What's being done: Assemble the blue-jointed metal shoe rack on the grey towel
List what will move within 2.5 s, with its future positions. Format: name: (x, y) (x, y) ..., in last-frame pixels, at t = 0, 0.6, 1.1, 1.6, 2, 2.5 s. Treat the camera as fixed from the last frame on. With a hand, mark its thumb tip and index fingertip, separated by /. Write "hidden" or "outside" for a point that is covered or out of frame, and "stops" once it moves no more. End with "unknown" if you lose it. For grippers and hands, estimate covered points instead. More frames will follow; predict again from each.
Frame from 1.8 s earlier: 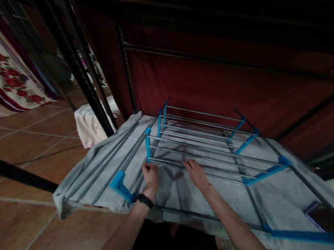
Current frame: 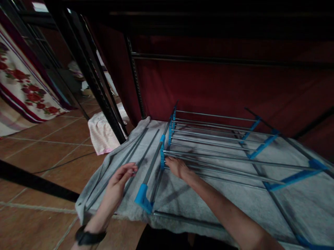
left hand: (134, 170)/(135, 166) (165, 164)/(166, 158) (167, 164)/(167, 161) (167, 164)/(167, 158) (168, 152)/(167, 143) (170, 147)/(167, 135)
right hand: (166, 164)/(164, 164) (166, 164)/(164, 164) (166, 163)/(165, 165) (167, 168)/(165, 161) (180, 156)/(175, 150) (181, 149)/(176, 146)

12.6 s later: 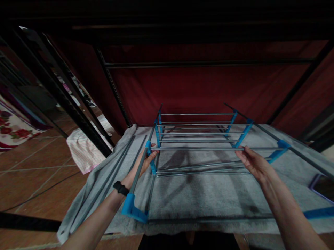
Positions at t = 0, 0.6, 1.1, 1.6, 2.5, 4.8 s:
metal shoe rack frame with blue joints: (201, 149) (201, 149) (201, 149) (202, 149) (201, 149) (217, 147)
silver metal rod: (214, 149) (214, 148) (213, 148) (214, 149) (215, 149) (204, 146)
left hand: (157, 152)/(156, 146) (157, 151)/(155, 143) (157, 151)/(156, 143) (157, 151)/(155, 144) (157, 151)/(155, 144) (200, 143)/(204, 134)

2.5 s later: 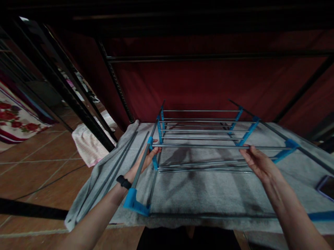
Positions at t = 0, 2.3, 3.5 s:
metal shoe rack frame with blue joints: (204, 146) (221, 144) (218, 144)
silver metal rod: (218, 147) (209, 143) (212, 144)
left hand: (159, 147)/(157, 140) (203, 140)/(207, 131) (231, 145)/(236, 142)
right hand: (249, 147)/(250, 148) (248, 145)/(245, 144) (280, 155)/(280, 145)

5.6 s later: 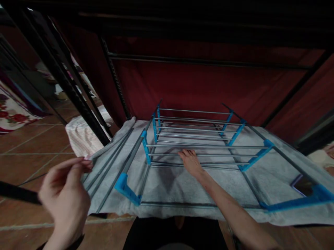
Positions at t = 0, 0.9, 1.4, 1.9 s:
silver metal rod: (202, 155) (188, 151) (191, 151) (191, 151)
right hand: (184, 158)/(177, 154) (186, 155)/(178, 149) (185, 154)/(176, 150) (184, 156)/(181, 148)

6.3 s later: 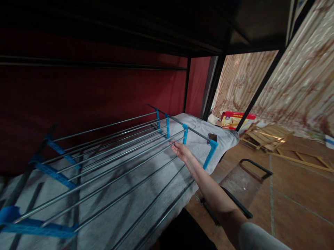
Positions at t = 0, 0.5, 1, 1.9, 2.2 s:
right hand: (175, 143)/(174, 142) (174, 144)/(174, 144) (174, 144)/(174, 144) (186, 144)/(186, 136) unknown

